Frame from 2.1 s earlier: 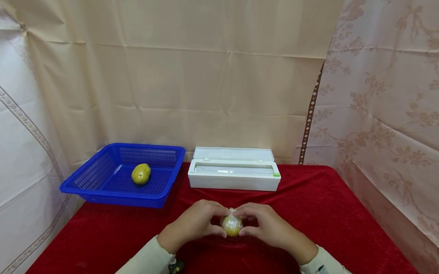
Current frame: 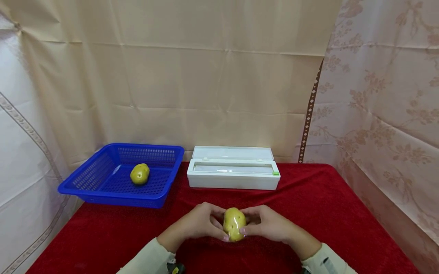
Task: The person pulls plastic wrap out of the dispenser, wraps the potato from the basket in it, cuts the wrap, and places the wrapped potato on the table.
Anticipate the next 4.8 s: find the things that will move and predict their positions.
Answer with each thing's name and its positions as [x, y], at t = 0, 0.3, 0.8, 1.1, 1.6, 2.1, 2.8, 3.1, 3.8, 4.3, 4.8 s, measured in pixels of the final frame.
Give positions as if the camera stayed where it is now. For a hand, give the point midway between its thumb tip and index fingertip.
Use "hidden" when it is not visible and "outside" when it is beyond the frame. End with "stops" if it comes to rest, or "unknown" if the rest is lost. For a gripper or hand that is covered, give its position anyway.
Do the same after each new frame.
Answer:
plastic-wrapped yellow potato: [235, 225] [235, 226] [237, 226] [237, 226] [240, 226] [264, 220] [295, 209] [305, 204] [308, 202] stops
left hand: [231, 226] [232, 229] [233, 229] [232, 227] [234, 223] [256, 215] [283, 210] [293, 205] [297, 205] [291, 204] [261, 189]
right hand: [238, 222] [238, 228] [240, 230] [240, 225] [246, 221] [267, 214] [300, 203] [309, 199] [314, 197] [317, 196] [315, 189]

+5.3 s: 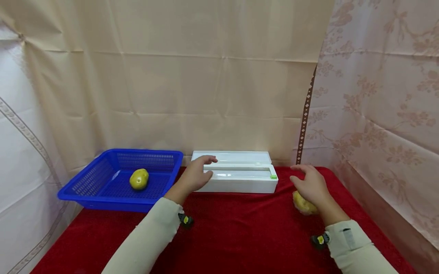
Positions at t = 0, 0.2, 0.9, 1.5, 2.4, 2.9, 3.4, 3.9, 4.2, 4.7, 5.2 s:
left hand: [215, 167] [202, 162] [200, 171] [200, 174] [200, 171] [200, 171] [198, 167] [197, 167] [196, 166] stops
right hand: [292, 172] [280, 167] [262, 172] [261, 176] [261, 171] [261, 169] [261, 170] [266, 170] [265, 169] [264, 170] [266, 166]

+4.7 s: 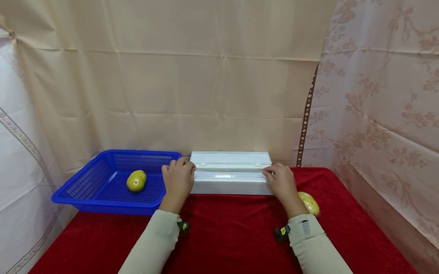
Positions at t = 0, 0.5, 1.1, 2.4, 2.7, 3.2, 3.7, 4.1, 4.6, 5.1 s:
clear plastic wrap sheet: [230, 174] [229, 173] [230, 170] [230, 165] stops
left hand: [195, 167] [193, 165] [192, 161] [188, 155] [187, 153] [184, 151] [182, 149] [179, 147] [176, 146] [174, 146]
right hand: [264, 172] [266, 168] [269, 163] [274, 156] [275, 154] [278, 152] [281, 150] [282, 149] [284, 148] [287, 152]

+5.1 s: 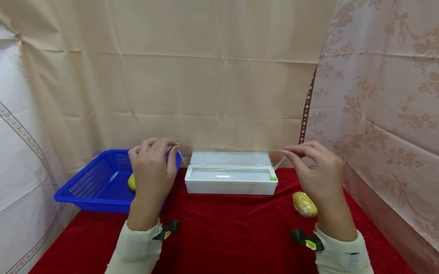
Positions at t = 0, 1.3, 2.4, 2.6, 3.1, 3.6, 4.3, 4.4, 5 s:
clear plastic wrap sheet: [231, 161] [232, 174] [232, 207] [232, 215] [233, 227] stops
left hand: [176, 145] [175, 162] [178, 219] [178, 232] [181, 259] [183, 270] [188, 266] [188, 264] [189, 236]
right hand: [285, 152] [293, 184] [297, 247] [293, 257] outside outside [281, 270] [279, 262] [264, 218]

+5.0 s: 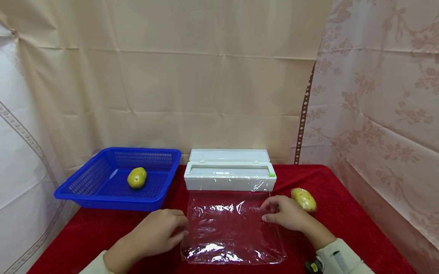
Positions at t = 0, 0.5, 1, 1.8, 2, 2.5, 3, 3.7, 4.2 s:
yellow potato: [137, 178] [137, 178] [137, 178] [137, 178] [137, 178] [140, 178] [141, 175] [147, 159] [153, 147]
left hand: [188, 232] [174, 174] [157, 139] [142, 148] [145, 160] [141, 172] [141, 175] [149, 155] [154, 143]

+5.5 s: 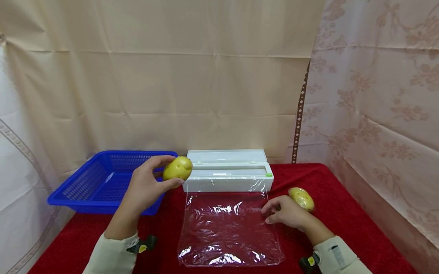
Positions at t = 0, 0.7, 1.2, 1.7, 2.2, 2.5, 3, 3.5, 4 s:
yellow potato: [178, 170] [213, 196] [229, 218] [231, 227] stops
left hand: [181, 170] [215, 197] [232, 218] [234, 228] [235, 229] [235, 229] [233, 226] [213, 240] [198, 267]
right hand: [264, 217] [266, 216] [266, 215] [265, 214] [265, 213] [265, 213] [265, 213] [264, 220] [268, 259]

